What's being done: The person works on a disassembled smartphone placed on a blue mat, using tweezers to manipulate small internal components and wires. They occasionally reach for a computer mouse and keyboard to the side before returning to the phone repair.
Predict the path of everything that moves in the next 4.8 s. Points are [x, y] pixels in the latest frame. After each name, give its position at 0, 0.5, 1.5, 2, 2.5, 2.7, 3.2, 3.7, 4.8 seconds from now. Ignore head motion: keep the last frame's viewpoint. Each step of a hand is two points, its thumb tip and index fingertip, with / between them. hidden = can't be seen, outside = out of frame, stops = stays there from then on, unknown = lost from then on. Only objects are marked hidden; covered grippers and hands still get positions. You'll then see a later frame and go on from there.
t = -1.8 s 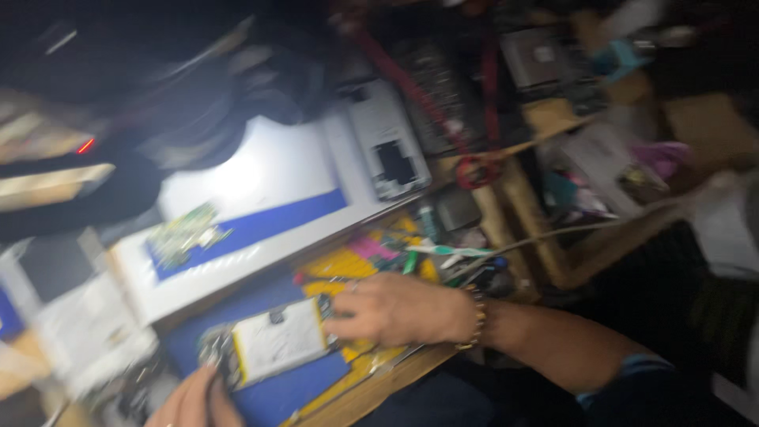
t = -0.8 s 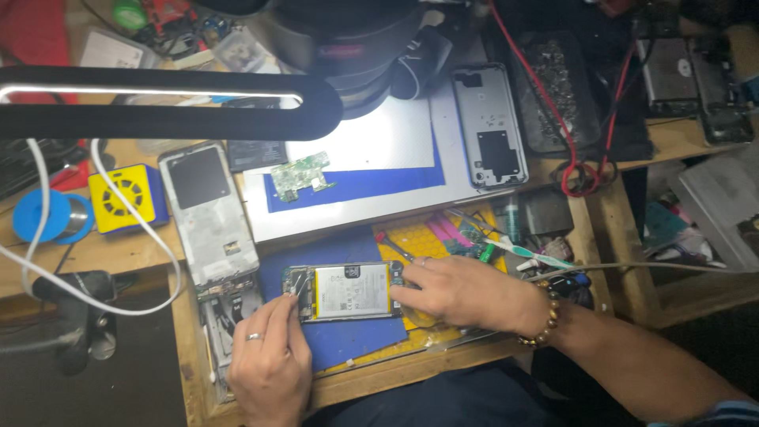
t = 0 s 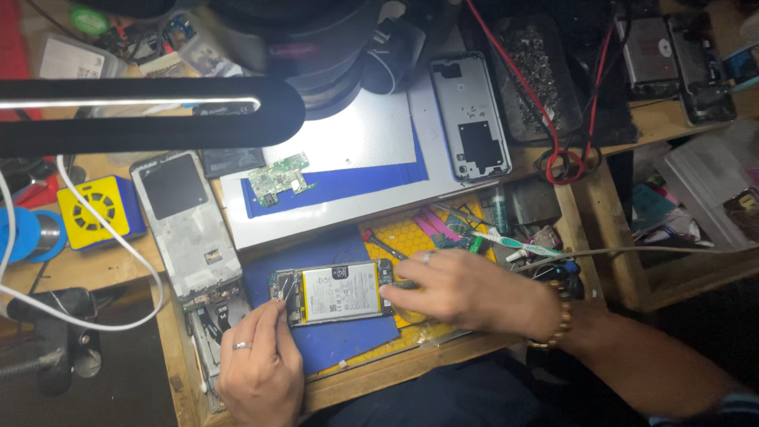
brown braided charging cable: [569, 255] [531, 259] stops
black computer mouse: [596, 69] [606, 65] [584, 58] [606, 66] hidden hidden hidden hidden hidden
right hand: [416, 301]/[401, 283] [582, 70]/[604, 38] [556, 79]/[570, 45] [579, 69]/[609, 33] [506, 224]/[518, 206] [428, 323]/[426, 307] [423, 335]/[418, 321] [422, 337]/[417, 323] [420, 343]/[417, 327]

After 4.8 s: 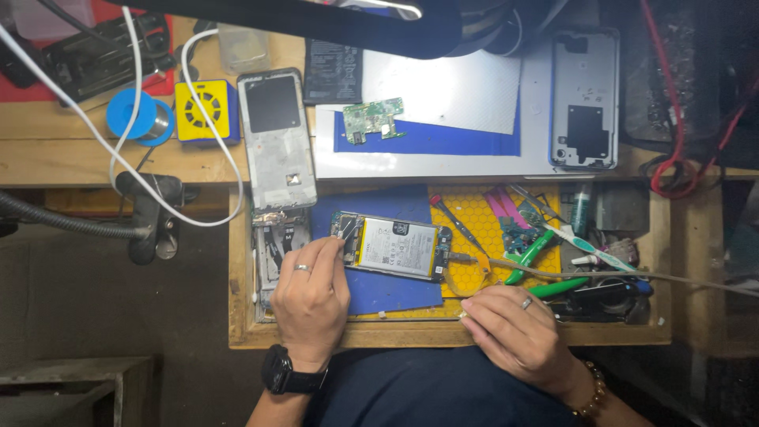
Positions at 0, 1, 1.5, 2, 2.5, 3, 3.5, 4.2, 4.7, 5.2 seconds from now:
brown braided charging cable: [587, 274] [587, 274] [587, 274] [587, 274] [587, 274] [587, 274] [599, 272] stops
right hand: [466, 321]/[468, 304] [464, 325]/[466, 307] [465, 324]/[467, 306] [466, 315]/[468, 301] [467, 320]/[470, 305] [468, 324]/[472, 307] [465, 267]/[469, 249] [465, 262]/[460, 253] [457, 266]/[460, 253] [454, 263]/[458, 257]

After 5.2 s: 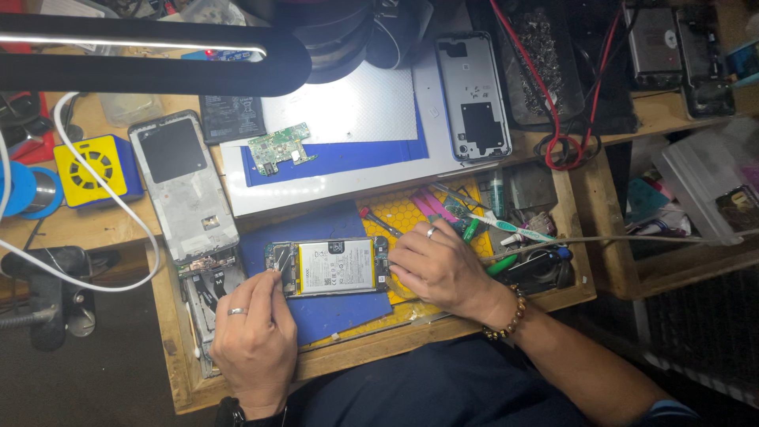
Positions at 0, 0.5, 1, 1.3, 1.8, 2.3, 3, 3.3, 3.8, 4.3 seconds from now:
right hand: [392, 268]/[394, 262] [408, 264]/[390, 254] [411, 276]/[384, 260] [418, 271]/[383, 260] [404, 272]/[382, 266] [389, 307]/[378, 281] [362, 288]/[357, 260] [343, 272]/[335, 238] [321, 251]/[309, 237] [310, 254]/[305, 244]

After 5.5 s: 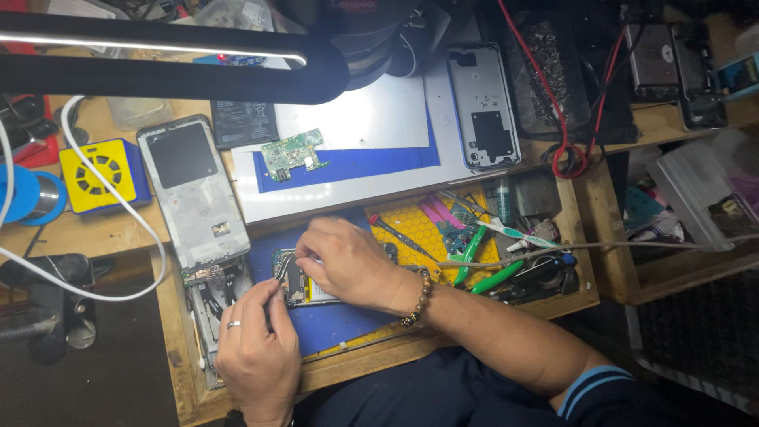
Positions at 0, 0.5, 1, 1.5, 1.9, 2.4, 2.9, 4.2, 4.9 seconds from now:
brown braided charging cable: [534, 254] [534, 254] [534, 254] [534, 254] [540, 250] [539, 251] [525, 254] [493, 265] [493, 265]
right hand: [299, 263]/[307, 258] [298, 263]/[304, 258] [299, 263]/[304, 258] [403, 251]/[402, 242] [421, 263]/[421, 256] [412, 274]/[413, 258] [405, 278]/[403, 261] [312, 260]/[312, 249] [319, 259]/[313, 248]

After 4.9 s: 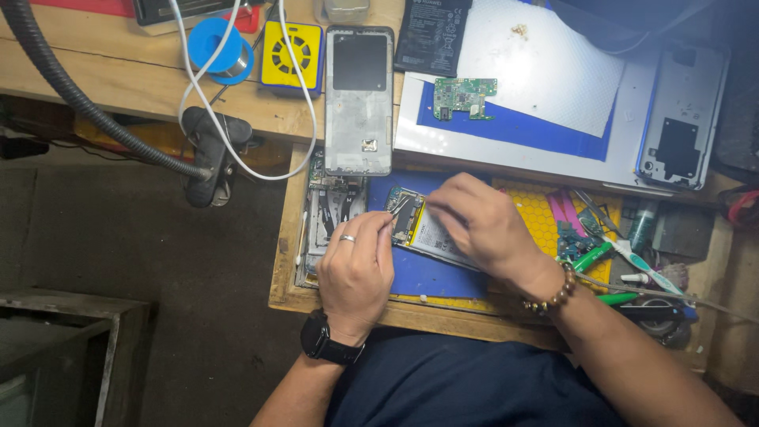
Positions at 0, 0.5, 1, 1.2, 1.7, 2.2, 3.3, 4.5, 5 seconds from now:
brown braided charging cable: [623, 288] [623, 288] [623, 288] [623, 288] [623, 288] [623, 288] [617, 290] [622, 292] [641, 297]
right hand: [431, 213]/[429, 200] [436, 230]/[421, 205] [434, 232]/[421, 203] [433, 232]/[420, 203] [441, 235]/[420, 203] [435, 237]/[421, 207] [493, 282]/[496, 261] [505, 271]/[506, 251] [529, 280]/[489, 252]

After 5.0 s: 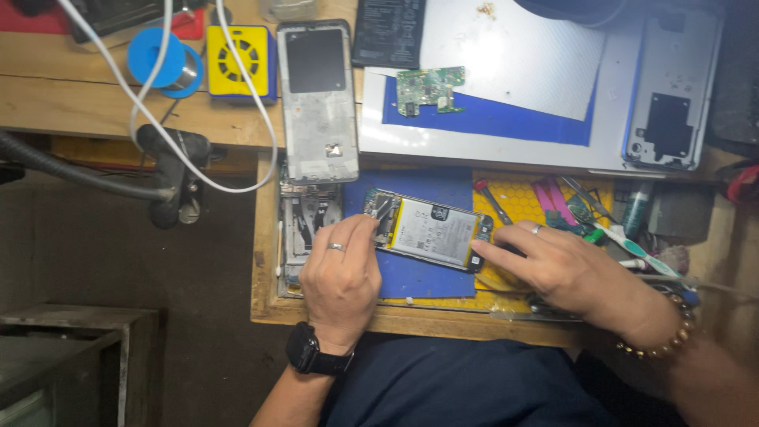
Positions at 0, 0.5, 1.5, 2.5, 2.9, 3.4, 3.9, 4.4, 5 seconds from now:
right hand: [522, 268]/[479, 242] [517, 269]/[477, 242] [478, 327]/[478, 309] [473, 326]/[478, 310] [472, 326]/[477, 308] stops

